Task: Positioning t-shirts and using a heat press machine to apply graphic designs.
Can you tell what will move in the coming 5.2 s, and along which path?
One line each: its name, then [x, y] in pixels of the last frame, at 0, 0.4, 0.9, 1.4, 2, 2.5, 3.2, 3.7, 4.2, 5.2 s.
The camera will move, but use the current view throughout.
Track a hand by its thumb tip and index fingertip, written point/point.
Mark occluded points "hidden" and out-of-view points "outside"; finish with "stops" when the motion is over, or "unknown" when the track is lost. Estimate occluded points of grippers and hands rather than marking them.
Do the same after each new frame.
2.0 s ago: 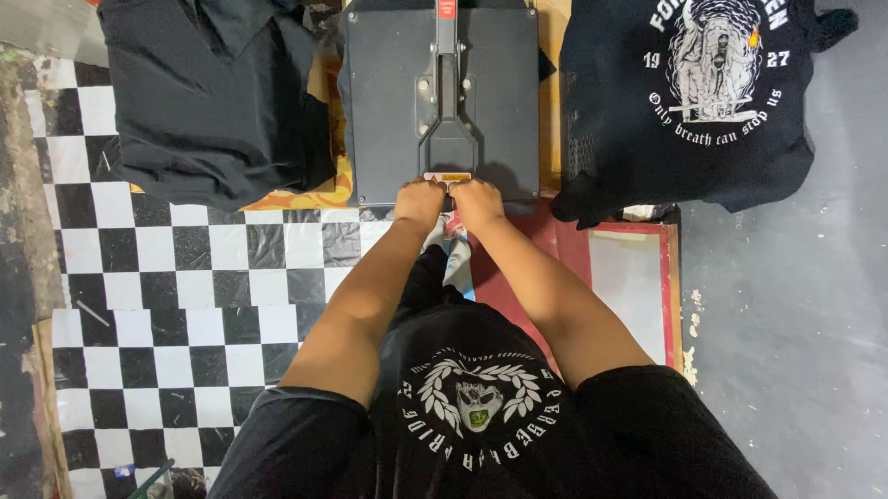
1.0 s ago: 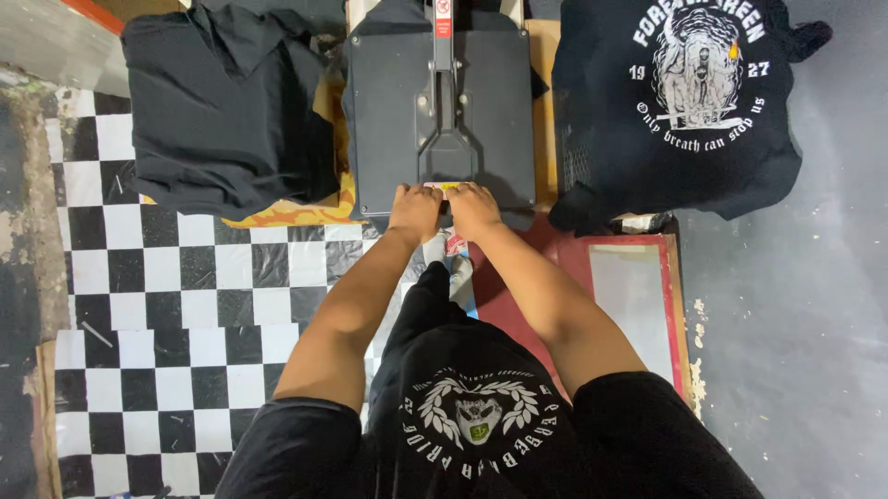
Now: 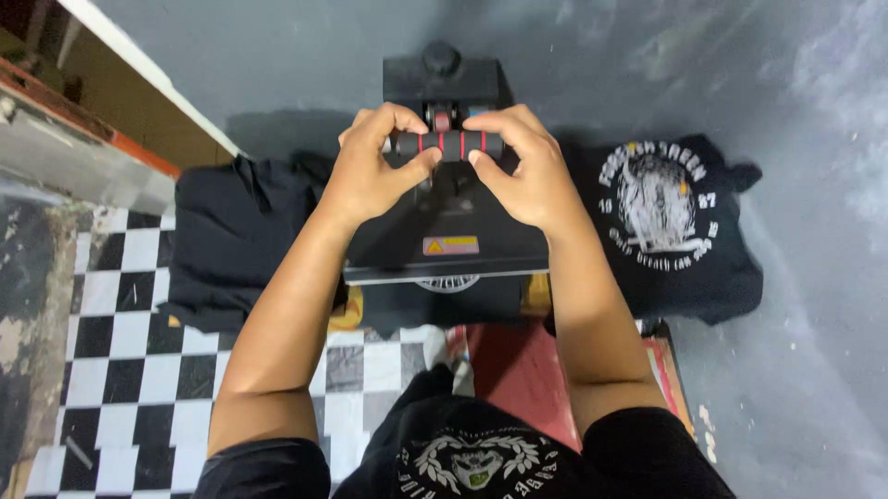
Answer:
heat press lid with lever handle: [447, 211] [447, 218] [444, 213] [470, 174] stops
black Ramones t-shirt: [444, 291] [444, 291] [444, 291] [444, 291] [451, 250] [453, 248] [459, 269] [457, 277] [471, 317] [452, 414]
left hand: [433, 159]/[417, 132] [433, 126]/[418, 97] [436, 125]/[416, 98] [414, 258]/[413, 249] [380, 303]/[358, 289] [373, 306]/[364, 308] [415, 296]/[417, 299] [397, 290]/[402, 273] [426, 354]/[424, 356] [466, 314]/[476, 296]
right hand: [474, 157]/[473, 124] [485, 124]/[492, 92] [482, 120]/[491, 86] [495, 227]/[511, 194] [523, 300]/[532, 282] [532, 303]/[533, 295] [493, 294]/[498, 289] [489, 290]/[498, 290] [479, 252]/[477, 244] [475, 304]/[491, 256]

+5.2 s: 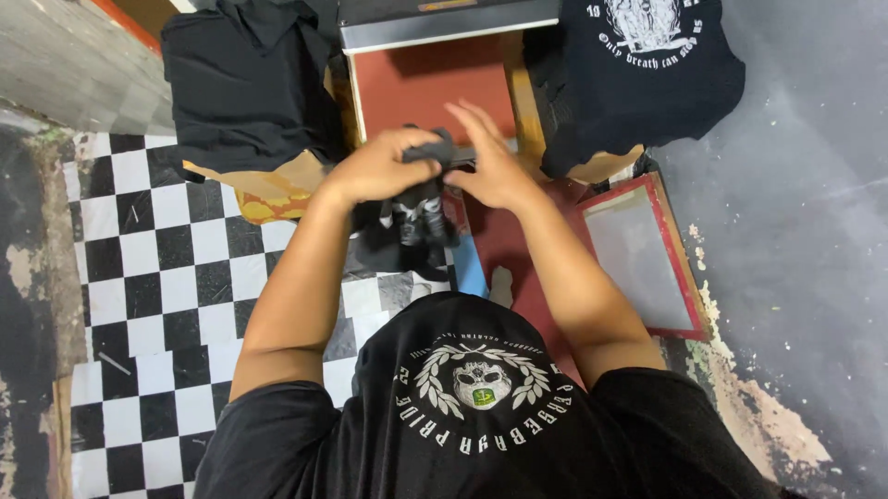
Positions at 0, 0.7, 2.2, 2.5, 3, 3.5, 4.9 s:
black Ramones t-shirt: [411, 205] [399, 169] [411, 152] [409, 156] [404, 158] [414, 168] [420, 176]
left hand: [437, 171]/[446, 154] [328, 116]/[321, 99] [313, 101]/[298, 93] [308, 103]/[290, 100] [302, 105]/[303, 98] [359, 159]/[350, 140] [369, 143]/[354, 133]
right hand: [447, 164]/[456, 107] [438, 143]/[451, 125] [489, 91]/[503, 78] [498, 93]/[505, 75] [495, 94]/[496, 89] [483, 64]/[481, 56] [446, 145]/[448, 148]

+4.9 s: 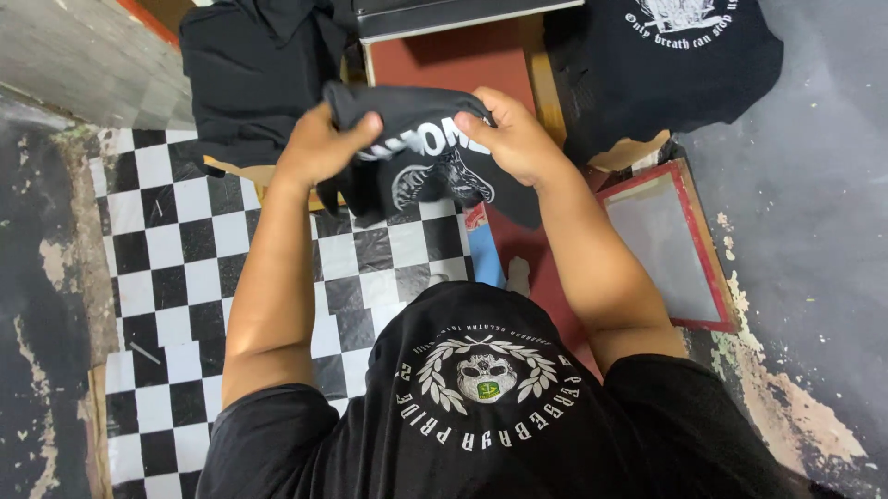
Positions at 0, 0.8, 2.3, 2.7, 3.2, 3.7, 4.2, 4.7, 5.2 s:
black Ramones t-shirt: [430, 155] [458, 186] [403, 197] [414, 195] [449, 200] [465, 179] [511, 170] [568, 133] [555, 95]
left hand: [377, 122]/[361, 111] [423, 128]/[433, 131] [346, 166]/[335, 150] [347, 179]/[336, 171] [358, 181]/[353, 171] [355, 164]/[347, 155] [396, 167]/[391, 163] [435, 59]/[420, 54] [508, 48]/outside
right hand: [456, 121]/[458, 124] [482, 117]/[482, 107] [459, 187]/[465, 168] [495, 168]/[497, 156] [532, 145]/[541, 140] [569, 130]/[572, 124] [621, 111]/[620, 100] outside outside

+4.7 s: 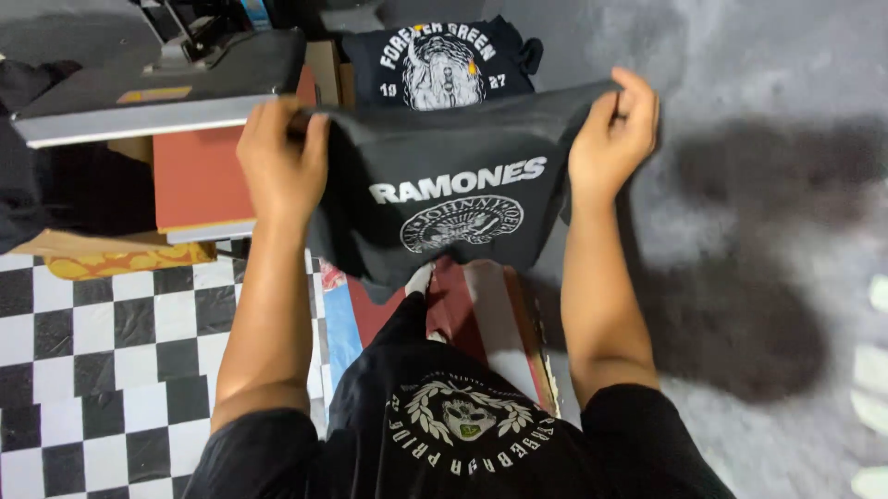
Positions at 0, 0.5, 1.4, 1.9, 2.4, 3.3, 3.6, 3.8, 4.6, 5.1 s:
black Ramones t-shirt: [451, 201] [458, 157] [488, 130] stops
black Metallica t-shirt: [55, 187] [55, 187] [55, 187] [55, 187] [55, 187] outside outside outside outside outside
left hand: [319, 116]/[301, 109] [413, 107]/[385, 40] [390, 225]/[387, 205] [229, 233]/[223, 219] [82, 241]/[72, 229] [8, 174]/outside outside outside outside outside
right hand: [614, 94]/[619, 73] [508, 78]/[522, 26] [421, 207]/[424, 190] [261, 202]/[255, 188] [97, 198]/[87, 180] [1, 129]/outside [45, 137]/[11, 88] [86, 115]/[75, 91] [83, 95]/[75, 68] [91, 174]/[78, 127]

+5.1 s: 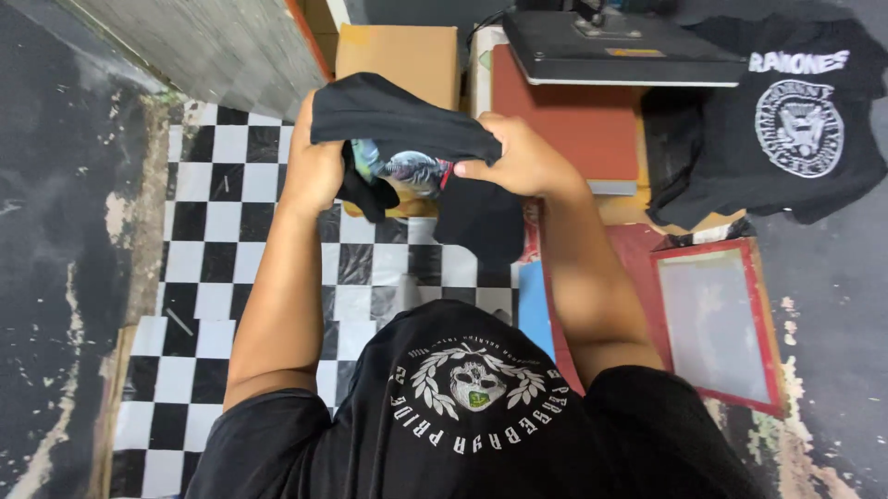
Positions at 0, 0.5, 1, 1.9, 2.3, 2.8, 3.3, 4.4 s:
black Metallica t-shirt: [416, 155] [495, 220] [546, 220] [548, 183] [633, 206] [597, 217] [574, 190] [606, 181]
left hand: [350, 116]/[351, 95] [454, 209]/[455, 179] [508, 172]/[536, 169] [476, 130]/[460, 103] [581, 202]/[568, 177] [559, 191]/[565, 174] [541, 143]/[543, 158] [556, 170]/[558, 174]
right hand: [462, 186]/[449, 142] [547, 187]/[546, 163] [621, 149]/[621, 143] [607, 152]/[599, 156] [622, 168]/[612, 162] [615, 211]/[607, 182] [605, 174]/[606, 173] [642, 161]/[641, 143]

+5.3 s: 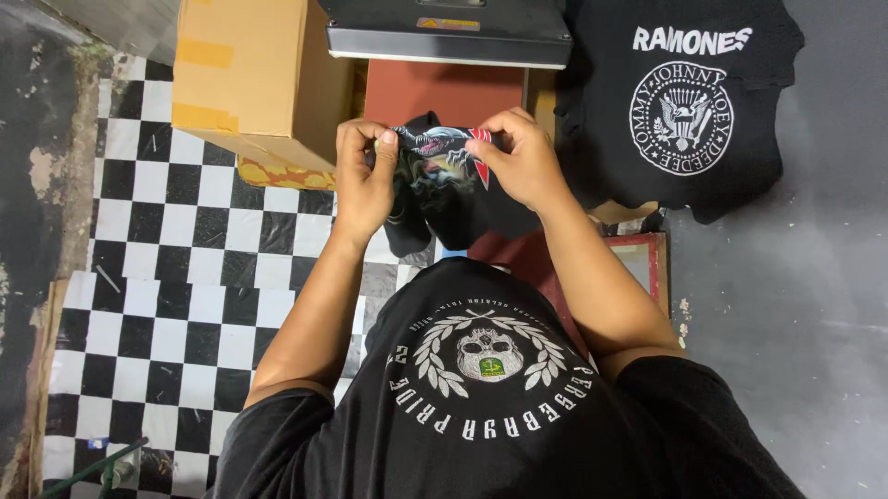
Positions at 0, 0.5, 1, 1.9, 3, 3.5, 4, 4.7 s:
black Metallica t-shirt: [444, 177] [445, 178] [441, 181] [461, 170] [445, 160] [429, 151] [428, 151] [451, 150]
left hand: [390, 133]/[385, 136] [421, 151]/[419, 153] [430, 152]/[431, 148] [439, 172]/[434, 170] [414, 124]/[414, 127] [389, 92]/[401, 102] [398, 104]/[369, 102] [412, 119]/[395, 117]
right hand: [469, 148]/[474, 132] [466, 144]/[468, 140] [453, 152]/[455, 141] [478, 123]/[476, 115] [492, 129]/[505, 115] [461, 152]/[473, 128] [492, 122]/[499, 112] [519, 105]/[520, 113]

